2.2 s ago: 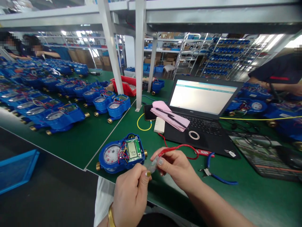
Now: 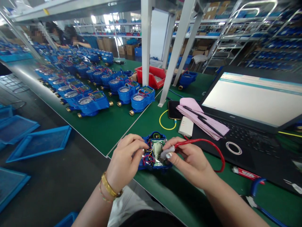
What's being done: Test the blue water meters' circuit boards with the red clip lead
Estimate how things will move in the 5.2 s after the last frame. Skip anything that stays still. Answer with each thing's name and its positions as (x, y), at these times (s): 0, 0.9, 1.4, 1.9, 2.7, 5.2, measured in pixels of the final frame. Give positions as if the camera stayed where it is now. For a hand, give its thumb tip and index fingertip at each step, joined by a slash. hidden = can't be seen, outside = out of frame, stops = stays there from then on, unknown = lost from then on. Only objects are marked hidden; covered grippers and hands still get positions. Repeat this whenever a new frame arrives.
red clip lead: (186, 143) (199, 148) (191, 151) stops
blue-handled cutting pliers: (256, 199) (256, 199) (258, 201) (261, 197) (143, 184) (173, 170)
blue water meter: (149, 153) (149, 153) (144, 148) (147, 155) (146, 155) (161, 142)
blue water meter: (143, 99) (143, 99) (143, 99) (143, 99) (143, 99) (112, 132)
left hand: (140, 148)/(148, 150) (134, 135)/(132, 137) (133, 139)/(130, 137) (134, 145)/(131, 146) (132, 146)/(129, 148) (109, 141)/(100, 126)
right hand: (167, 153)/(163, 152) (178, 155)/(180, 161) (266, 214)/(263, 206) (292, 222)/(250, 195) (147, 180)/(143, 185) (178, 184)/(164, 179)

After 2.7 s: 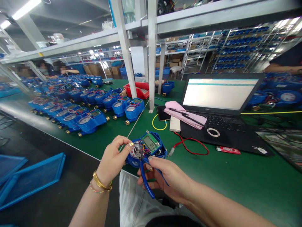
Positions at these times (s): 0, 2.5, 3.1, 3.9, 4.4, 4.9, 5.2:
blue-handled cutting pliers: (146, 166) (166, 157) (165, 159) (144, 159) (119, 158) (109, 151) (108, 153)
blue water meter: (146, 149) (157, 137) stops
blue water meter: (134, 110) (114, 140) (113, 142) (109, 143) (107, 142) stops
left hand: (133, 143)/(132, 147) (113, 149)/(103, 139) (106, 136)/(107, 138) (107, 133)/(109, 137) (104, 134)/(106, 136) (99, 135)/(103, 133) (95, 135)/(97, 132)
right hand: (147, 159)/(147, 170) (173, 164)/(164, 167) (172, 168)/(163, 170) (149, 163)/(142, 172) (123, 152)/(125, 164) (115, 140)/(116, 151) (114, 144)/(114, 155)

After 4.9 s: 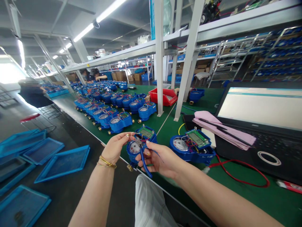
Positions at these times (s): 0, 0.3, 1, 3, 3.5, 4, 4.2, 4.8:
blue-handled cutting pliers: (144, 153) (141, 155) (143, 155) hidden hidden (186, 187) (174, 180) (150, 163)
blue water meter: (141, 143) (141, 143) (142, 143) (173, 126) stops
blue water meter: (147, 111) (147, 111) (147, 111) (139, 136) (137, 145) stops
left hand: (133, 135)/(134, 134) (130, 135)/(128, 131) (128, 135)/(128, 133) (138, 145)/(129, 134) (134, 145)/(131, 146) (128, 145)/(128, 148) (129, 144)/(129, 146) (132, 142)/(132, 145)
right hand: (147, 142)/(150, 155) (144, 146)/(147, 158) (142, 148)/(146, 156) unknown

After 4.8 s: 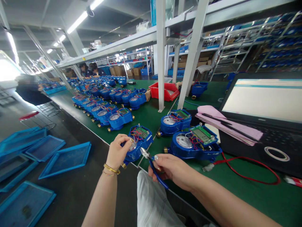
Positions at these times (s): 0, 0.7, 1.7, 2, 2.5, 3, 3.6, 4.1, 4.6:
blue-handled cutting pliers: (152, 163) (144, 155) (141, 154) (141, 154) (140, 153) (152, 148) (136, 137) (145, 152) (155, 161)
blue water meter: (137, 142) (138, 141) (137, 141) (137, 141) (136, 142) (137, 142) (132, 146) stops
left hand: (132, 140)/(133, 142) (132, 141)/(133, 143) (133, 141)/(133, 143) (132, 141)/(133, 142) (132, 142)/(132, 143) (130, 143)/(131, 144) (130, 140)/(130, 144) (118, 131)/(118, 131) (120, 123)/(113, 116)
right hand: (153, 157)/(160, 169) (146, 149)/(150, 160) (145, 147)/(149, 157) (144, 147)/(147, 157) (144, 148)/(148, 159) (148, 159)/(149, 161) (136, 145)/(137, 143) (145, 155)/(144, 156) (154, 171)/(155, 175)

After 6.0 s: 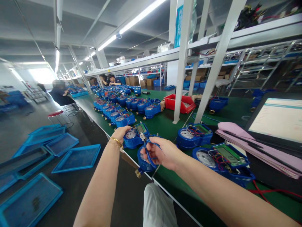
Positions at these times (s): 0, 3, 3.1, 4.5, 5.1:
red clip lead: (260, 192) (260, 192) (260, 192) outside outside
blue-handled cutting pliers: (148, 144) outside outside outside outside
blue water meter: (221, 164) (221, 164) (220, 156) (262, 176) (233, 172)
right hand: (150, 140)/(150, 149) outside outside outside outside

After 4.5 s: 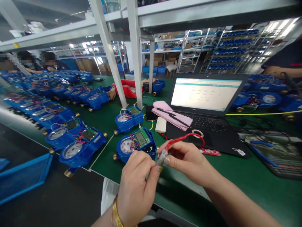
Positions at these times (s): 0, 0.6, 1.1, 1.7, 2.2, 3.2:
red clip lead: (176, 141) (182, 129) (181, 128) (187, 125) (183, 128) (165, 131)
blue water meter: (136, 146) (141, 145) (140, 145) (141, 143) (144, 145) (139, 146)
left hand: (156, 164)/(160, 173) (144, 145)/(136, 129) (144, 148)/(138, 131) (146, 146)/(140, 129) (148, 152)/(143, 133) (149, 155)/(145, 134)
right hand: (162, 159)/(160, 152) (168, 137)/(165, 135) (170, 137)/(166, 134) (177, 130)/(172, 132) (172, 134)/(169, 133) (148, 143)/(146, 142)

